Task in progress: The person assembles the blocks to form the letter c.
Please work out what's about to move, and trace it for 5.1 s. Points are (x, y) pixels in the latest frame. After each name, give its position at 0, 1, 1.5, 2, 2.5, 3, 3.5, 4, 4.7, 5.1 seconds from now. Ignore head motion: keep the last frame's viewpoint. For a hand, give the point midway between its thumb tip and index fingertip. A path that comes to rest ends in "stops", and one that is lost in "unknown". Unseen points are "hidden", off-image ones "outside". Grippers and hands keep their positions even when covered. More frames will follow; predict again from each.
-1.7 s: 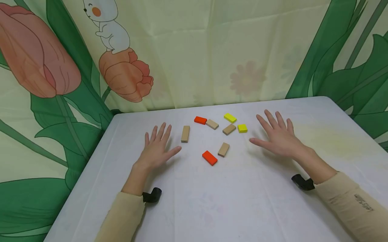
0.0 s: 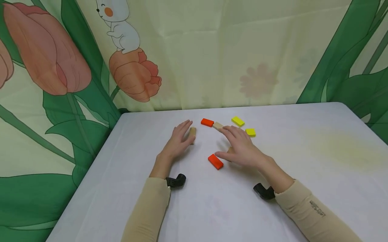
plain wooden block: (193, 133) (192, 135) (192, 136) (195, 137) (197, 138) (198, 137) (202, 139) (206, 140) stops
red block: (215, 161) (215, 161) (215, 160) (215, 159) (215, 158) (215, 157) (214, 156) (214, 155) (212, 154) (212, 153)
left hand: (196, 129) (195, 134) (195, 134) (198, 136) (200, 137) (200, 137) (205, 138) (208, 139) stops
right hand: (220, 142) (217, 159) (217, 162) (217, 161) (218, 160) (218, 159) (218, 159) (217, 158) stops

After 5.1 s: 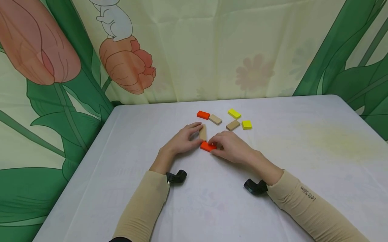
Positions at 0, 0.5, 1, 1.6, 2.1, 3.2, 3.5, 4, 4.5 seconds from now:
right hand: (212, 150) (212, 150) (218, 145) (225, 145) (228, 145) (230, 148) (231, 149) (232, 150) (230, 152)

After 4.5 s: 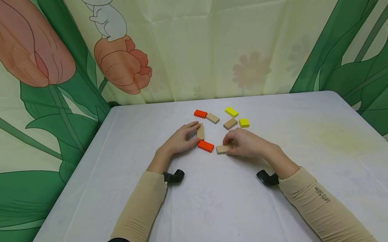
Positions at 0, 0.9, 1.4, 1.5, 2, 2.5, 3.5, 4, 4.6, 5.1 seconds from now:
right hand: (227, 151) (225, 152) (225, 152) (225, 153) (224, 153) (224, 153) (227, 150) (227, 148) (231, 141) (235, 135)

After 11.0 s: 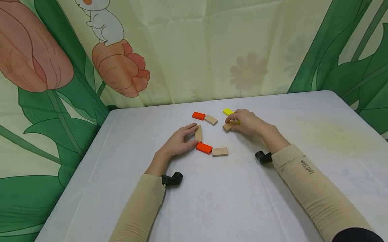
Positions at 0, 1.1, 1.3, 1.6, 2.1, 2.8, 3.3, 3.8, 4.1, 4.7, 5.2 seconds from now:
plain wooden block: (228, 126) (229, 130) (229, 132) (231, 135) (232, 140) (234, 144) (234, 146) stops
right hand: (232, 127) (233, 132) (233, 133) (234, 137) (235, 142) (237, 146) stops

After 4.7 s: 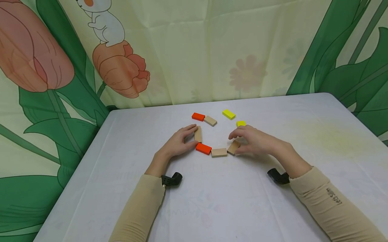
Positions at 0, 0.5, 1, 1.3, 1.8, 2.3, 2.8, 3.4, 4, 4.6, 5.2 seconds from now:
right hand: (235, 147) (234, 148) (234, 149) (234, 149) (234, 149) (234, 149) (235, 147) (234, 143) (232, 135) (235, 128) (237, 124)

